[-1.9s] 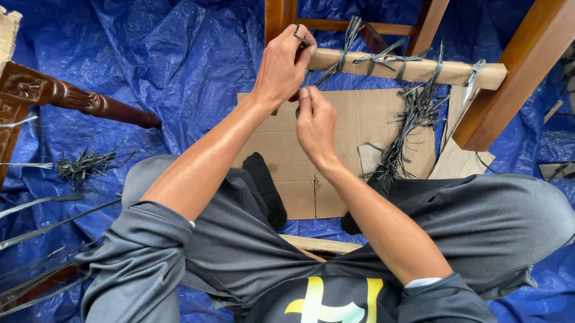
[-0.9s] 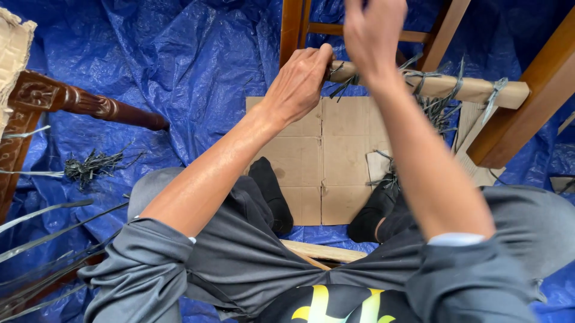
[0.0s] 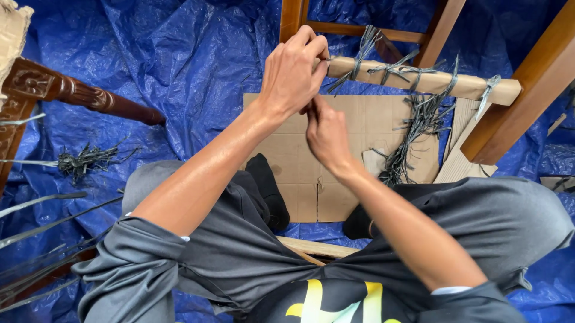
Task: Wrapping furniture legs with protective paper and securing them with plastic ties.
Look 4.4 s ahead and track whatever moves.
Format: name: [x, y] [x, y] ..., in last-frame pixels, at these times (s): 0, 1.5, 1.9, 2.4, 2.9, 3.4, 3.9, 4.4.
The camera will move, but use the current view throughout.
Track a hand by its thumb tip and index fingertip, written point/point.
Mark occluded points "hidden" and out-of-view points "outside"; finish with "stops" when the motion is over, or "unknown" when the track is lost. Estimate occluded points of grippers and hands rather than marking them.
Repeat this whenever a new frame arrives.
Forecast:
dark grey plastic tie strip: [322, 65] [318, 51] [316, 47] [318, 47] [319, 47] [318, 48] [327, 49] [324, 49]
left hand: [326, 60]/[321, 57] [319, 41]/[317, 29] [315, 34]/[314, 30] [312, 37]/[303, 12] [317, 48]/[310, 9] [312, 34]/[306, 37] [314, 34]/[305, 41] [327, 61]/[320, 42]
right hand: [312, 101]/[308, 102] [325, 49]/[326, 48] [320, 63]/[317, 50] [323, 50]/[318, 55] [321, 49]/[321, 54] [319, 51]/[315, 52] [329, 39]/[326, 49] [326, 40]/[328, 51]

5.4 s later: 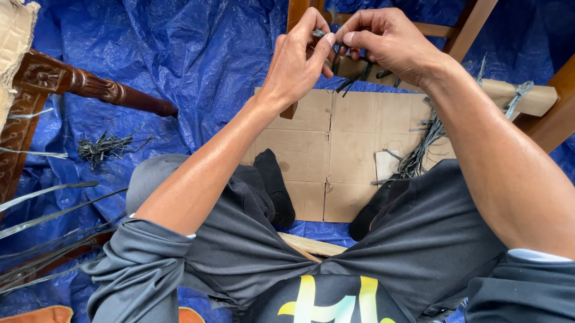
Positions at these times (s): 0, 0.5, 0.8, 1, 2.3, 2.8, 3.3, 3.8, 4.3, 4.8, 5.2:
dark grey plastic tie strip: [336, 48] [334, 44] [332, 49] [332, 47] [333, 68] [339, 69] stops
left hand: [334, 35]/[326, 37] [341, 52]/[329, 37] [334, 38]/[322, 23] [332, 36]/[318, 5] [325, 58]/[331, 55] [322, 73]/[319, 74] [316, 96]/[320, 96] [312, 100]/[315, 101] [313, 100]/[315, 102] [323, 73]/[318, 74] [335, 58]/[325, 57]
right hand: [346, 39]/[340, 43] [343, 36]/[341, 36] [343, 34]/[342, 38] [345, 30]/[344, 35] [344, 58]/[341, 54] [354, 47]/[356, 46] [352, 46]/[361, 46] [367, 33]/[381, 41] [343, 68]/[350, 63] [345, 57]/[347, 58] [338, 67]/[342, 65]

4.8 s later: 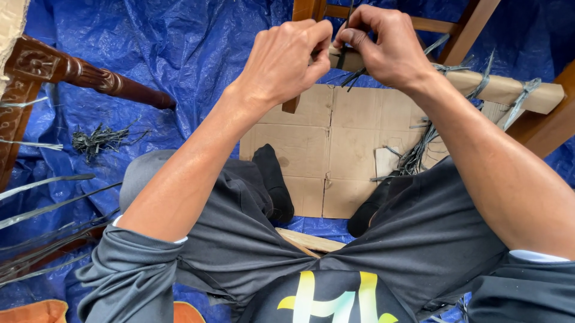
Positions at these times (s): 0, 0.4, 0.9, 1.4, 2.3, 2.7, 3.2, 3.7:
left hand: [321, 51]/[316, 53] [335, 35]/[325, 34] [334, 53]/[324, 44] [330, 38]/[330, 38] [332, 52]/[329, 24] [328, 41]/[333, 32] [330, 48]/[332, 42] [320, 55]/[321, 54]
right hand: [346, 34]/[348, 35] [338, 45]/[342, 43] [338, 43]/[341, 42] [342, 46]/[342, 48] [343, 52]/[342, 41] [343, 50]/[350, 41] [343, 52]/[352, 42] [350, 42]/[359, 40]

